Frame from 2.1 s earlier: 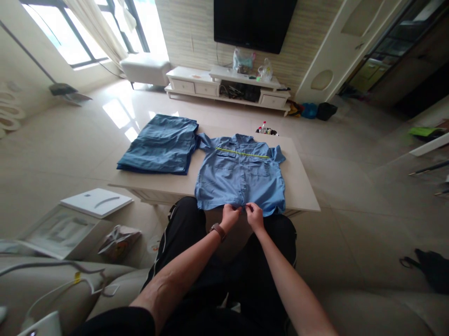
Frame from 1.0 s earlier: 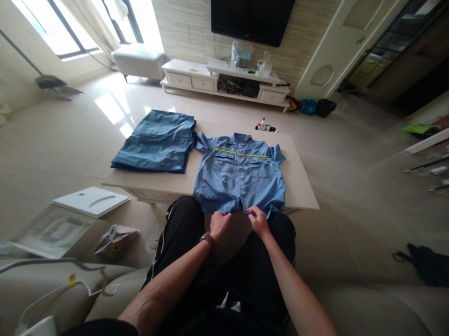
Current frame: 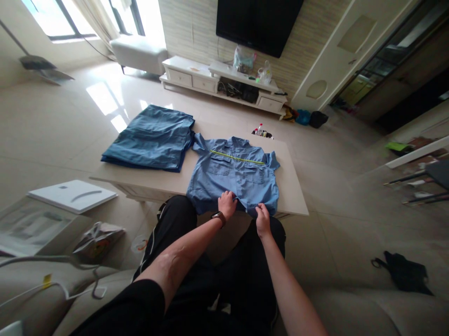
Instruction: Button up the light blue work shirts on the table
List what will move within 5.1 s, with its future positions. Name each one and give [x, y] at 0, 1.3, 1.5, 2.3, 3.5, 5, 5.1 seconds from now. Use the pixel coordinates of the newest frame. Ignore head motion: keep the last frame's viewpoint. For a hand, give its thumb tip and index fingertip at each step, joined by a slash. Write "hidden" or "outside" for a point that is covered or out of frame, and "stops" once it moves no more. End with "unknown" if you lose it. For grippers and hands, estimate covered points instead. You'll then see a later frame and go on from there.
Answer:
left hand: [236, 200]/[234, 198] [232, 203]/[237, 203] [232, 203]/[236, 203] [235, 204]/[237, 205] [234, 204]/[236, 207] [236, 193]/[237, 192] [236, 192]/[238, 193]
right hand: [258, 207]/[257, 209] [241, 200]/[239, 201] [240, 200]/[238, 202] [240, 206]/[239, 206] [239, 203]/[237, 203] [242, 194]/[242, 192] [242, 193]/[242, 193]

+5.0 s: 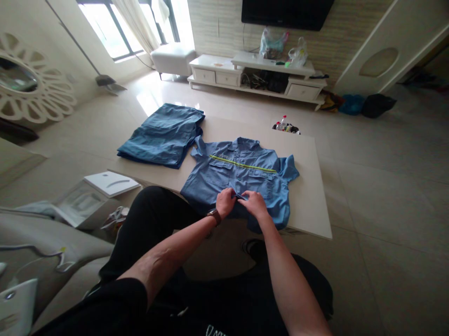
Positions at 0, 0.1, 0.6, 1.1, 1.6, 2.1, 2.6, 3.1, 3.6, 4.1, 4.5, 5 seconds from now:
light blue work shirt with yellow stripe: [239, 178] [240, 179] [241, 181] [240, 182] [241, 184] [241, 186] [240, 187] [241, 188] stops
left hand: [234, 197]/[235, 196] [233, 196]/[236, 197] [233, 200]/[240, 198] [235, 203]/[239, 195] [234, 207]/[239, 199] [238, 194]/[237, 191] [235, 193]/[238, 196] [238, 194]/[240, 198] [239, 194]/[240, 198] [236, 192]/[239, 194] [239, 193]/[240, 198] [238, 201]/[238, 201]
right hand: [239, 199]/[241, 197] [241, 198]/[241, 198] [250, 192]/[249, 194] [244, 201]/[243, 197] [238, 195]/[239, 197] [243, 195]/[240, 189] [242, 193]/[241, 190] [245, 192]/[241, 192] [245, 192]/[239, 191] [242, 194]/[240, 193] [247, 192]/[243, 192] [254, 192]/[247, 190]

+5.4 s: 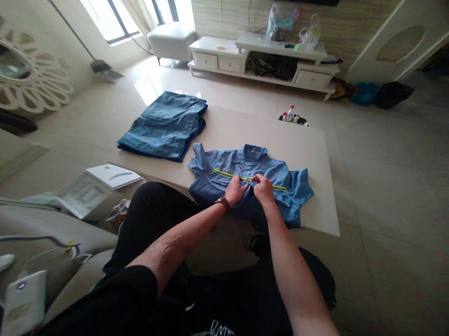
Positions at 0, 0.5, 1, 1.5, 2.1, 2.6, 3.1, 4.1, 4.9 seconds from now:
light blue work shirt with yellow stripe: [247, 186] [247, 186] [247, 188] [247, 188] [244, 194] [243, 188] [245, 171] [246, 151] [245, 159]
left hand: [248, 185]/[243, 183] [246, 179]/[248, 180] [246, 180]/[248, 183] [247, 182]/[251, 185] [228, 183]/[231, 174] [231, 171]/[232, 161] [236, 139]/[235, 130] [217, 157]/[219, 149] [203, 172]/[202, 163]
right hand: [258, 186]/[250, 182] [251, 180]/[255, 178] [256, 180]/[254, 178] [258, 179]/[257, 179] [264, 190]/[266, 186] [263, 191]/[268, 181] [263, 148]/[267, 143] [262, 175]/[264, 167] [243, 206]/[242, 194]

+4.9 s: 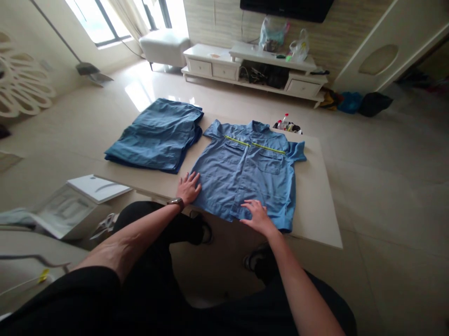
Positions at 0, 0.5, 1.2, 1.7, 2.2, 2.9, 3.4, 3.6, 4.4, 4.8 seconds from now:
left hand: [201, 184]/[200, 174] [200, 183]/[199, 174] [199, 184]/[199, 175] [200, 184]/[199, 175] [201, 184]/[200, 175] [238, 206]/[234, 210] [242, 203]/[236, 204] [243, 204]/[236, 204] [244, 204]/[236, 205] [241, 203]/[230, 202]
right hand: [244, 220]/[242, 207] [239, 219]/[237, 210] [237, 212]/[231, 213] [231, 217]/[229, 218] [233, 215]/[232, 217] [241, 203]/[243, 204] [244, 201]/[245, 198] [244, 202]/[245, 196] [241, 203]/[243, 198] [241, 204]/[242, 198]

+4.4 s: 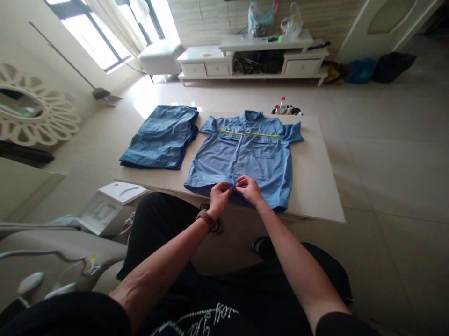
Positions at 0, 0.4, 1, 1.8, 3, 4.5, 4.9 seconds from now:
left hand: [236, 187]/[229, 189] [234, 187]/[225, 187] [235, 187]/[227, 186] [235, 187]/[232, 189] [232, 203]/[226, 204] [221, 214]/[228, 200] [216, 214]/[227, 201]
right hand: [235, 187]/[236, 182] [235, 187]/[236, 182] [236, 188]/[235, 183] [237, 185]/[237, 187] [240, 195]/[239, 193] [244, 195]/[237, 188] [242, 195]/[237, 192]

